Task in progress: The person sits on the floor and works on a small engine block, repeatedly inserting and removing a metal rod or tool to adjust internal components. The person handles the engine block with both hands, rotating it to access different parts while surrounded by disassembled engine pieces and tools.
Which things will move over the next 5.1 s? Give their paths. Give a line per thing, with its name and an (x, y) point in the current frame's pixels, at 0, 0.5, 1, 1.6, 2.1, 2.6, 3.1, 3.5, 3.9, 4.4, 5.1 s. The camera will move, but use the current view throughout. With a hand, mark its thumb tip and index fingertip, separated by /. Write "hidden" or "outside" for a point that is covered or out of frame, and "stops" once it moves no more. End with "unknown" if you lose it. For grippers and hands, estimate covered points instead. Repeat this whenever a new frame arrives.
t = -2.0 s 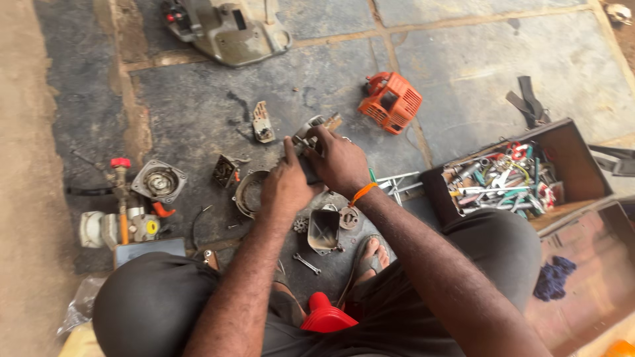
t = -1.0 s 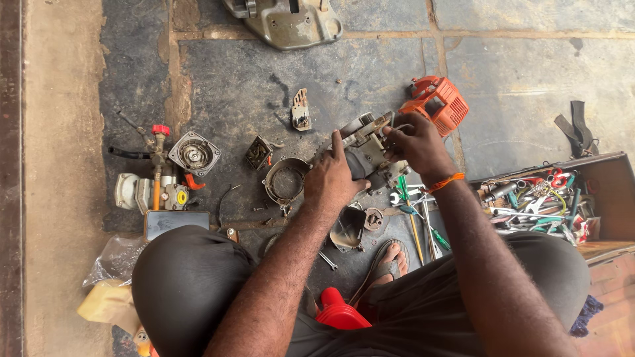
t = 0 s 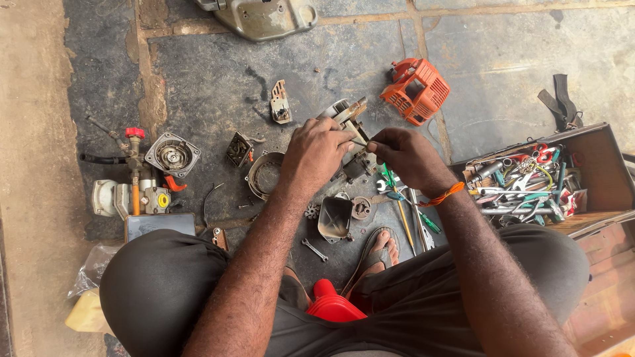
small engine block with black cover: (347, 143) (348, 143) (349, 142) (349, 141) (349, 142) (349, 140) (349, 138) (347, 139) (346, 139) (343, 143) (334, 141)
metal T-handle wrench: (358, 143) (355, 147) (353, 149) (354, 148) (358, 148) (363, 145) (368, 136) (365, 130) (348, 123) (341, 117) (324, 128)
left hand: (352, 147)/(351, 137) (348, 148)/(345, 142) (347, 151)/(345, 142) (346, 152)/(342, 142) (369, 154)/(329, 109) (372, 149)/(332, 114) (364, 144)/(332, 116) (364, 139)/(335, 115) (352, 133)/(333, 120) (321, 118)/(313, 109) (318, 128)/(316, 118)
right hand: (370, 147)/(371, 150) (364, 151)/(368, 152) (363, 149)/(369, 149) (362, 148)/(370, 148) (374, 151)/(372, 143) (380, 148)/(399, 119) (375, 133)/(383, 94) (369, 120)/(363, 95) (340, 111)/(359, 98) (342, 128)/(364, 118) (343, 147)/(334, 133)

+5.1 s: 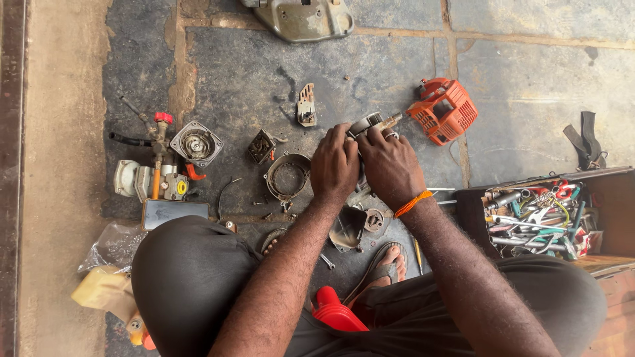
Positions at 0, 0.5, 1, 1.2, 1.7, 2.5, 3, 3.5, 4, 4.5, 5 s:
left hand: (347, 138)/(346, 126) (354, 123)/(344, 130) (352, 127)/(346, 135) (353, 125)/(349, 134) (354, 124)/(348, 132) (356, 124)/(349, 130) (356, 126)/(347, 132) (357, 126)/(350, 131) (356, 127)/(349, 132) (353, 129)/(348, 134) (349, 129)/(345, 135)

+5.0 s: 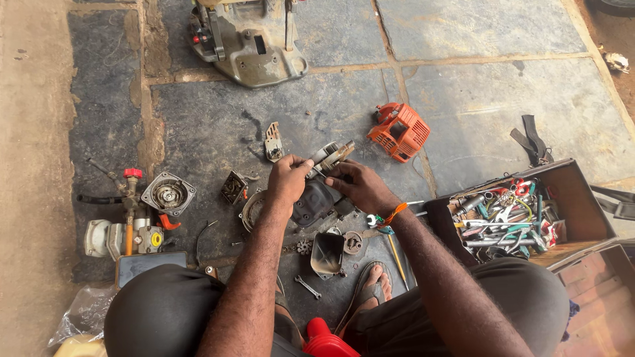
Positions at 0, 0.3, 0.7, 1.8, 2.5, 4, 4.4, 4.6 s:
small engine block with black cover: (320, 184) (321, 186) (323, 187) (325, 186) (325, 186) (321, 186) (330, 188) (336, 188)
metal T-handle wrench: (319, 172) (319, 173) (321, 174) (324, 172) (324, 172) (323, 159) (328, 153) (351, 167)
left hand: (312, 161)/(309, 167) (313, 160)/(309, 164) (313, 158)/(309, 163) (317, 155)/(310, 160) (316, 160)/(312, 164) (303, 150)/(292, 155) (328, 162)/(321, 161) (340, 178)/(333, 171)
right hand: (326, 182)/(331, 180) (327, 186)/(331, 181) (329, 189)/(335, 184) (335, 183)/(336, 180) (334, 183)/(334, 177) (328, 176)/(328, 179) (326, 180)/(331, 170) (354, 176)/(361, 140)

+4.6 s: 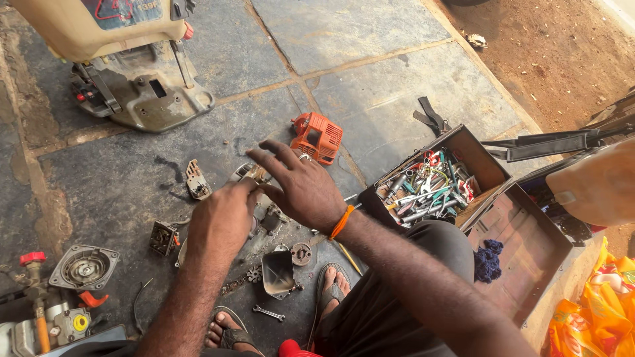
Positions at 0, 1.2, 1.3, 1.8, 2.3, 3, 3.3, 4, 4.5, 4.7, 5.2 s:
metal T-handle wrench: (260, 182) (272, 204) (271, 204) (270, 206) (267, 209) (265, 212) (264, 212) (271, 212) (273, 213) (272, 210) (276, 198)
left hand: (255, 195)/(249, 191) (262, 203)/(259, 198) (263, 203)/(260, 199) (262, 206)/(257, 197) (260, 204)/(256, 198) (260, 203)/(257, 200) (258, 201)/(256, 199) (260, 206)/(257, 205) (280, 224)/(226, 186) stops
right hand: (260, 190)/(256, 155) (280, 208)/(284, 204) (281, 208)/(284, 204) (279, 209)/(282, 206) (274, 217)/(280, 215) (271, 221)/(277, 220) (270, 221)/(276, 217) (276, 218)/(284, 210) (285, 226)/(278, 192) (287, 224)/(276, 194) (286, 195)/(285, 176)

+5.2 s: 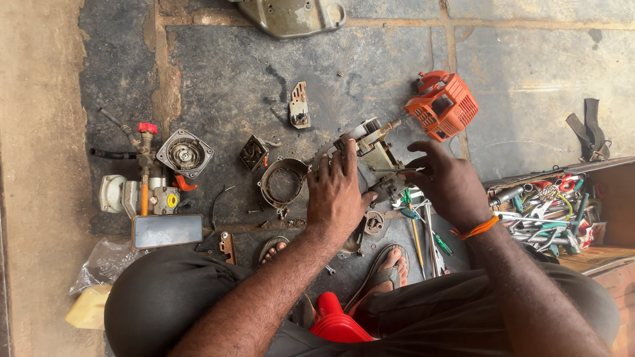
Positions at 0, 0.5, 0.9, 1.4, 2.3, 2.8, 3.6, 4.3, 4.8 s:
small engine block with black cover: (371, 164) (372, 164) (372, 163) (360, 165) (359, 165) (358, 165) (356, 167) (356, 165) (348, 172)
metal T-handle wrench: (391, 171) (394, 171) (378, 155) (375, 156) (352, 152) (347, 151) (351, 150) stops
left hand: (375, 198)/(347, 137) (373, 199)/(344, 137) (373, 199)/(344, 139) (369, 213)/(325, 151) (343, 205)/(333, 162) (349, 205)/(330, 154) (345, 204)/(330, 160) (348, 200)/(326, 152) (444, 245)/(391, 194)
right hand: (404, 173)/(412, 150) (414, 172)/(421, 166) (387, 142)/(407, 148) (364, 163)/(379, 146) (360, 171)/(358, 153) (356, 167)/(362, 157) (355, 161)/(360, 155) (358, 160)/(363, 151) (358, 165)/(364, 150)

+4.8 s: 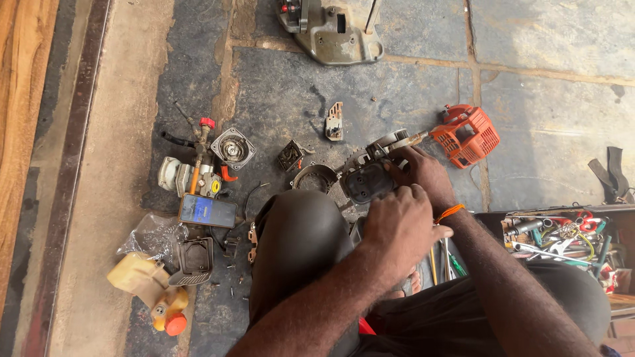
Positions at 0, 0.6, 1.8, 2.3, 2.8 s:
small engine block with black cover: (377, 171) (391, 161) hidden hidden (380, 178)
left hand: (460, 236)/(415, 190) (419, 175)/(381, 132) (173, 282)/(204, 246) (99, 344)/(132, 294) (201, 268)/(193, 269)

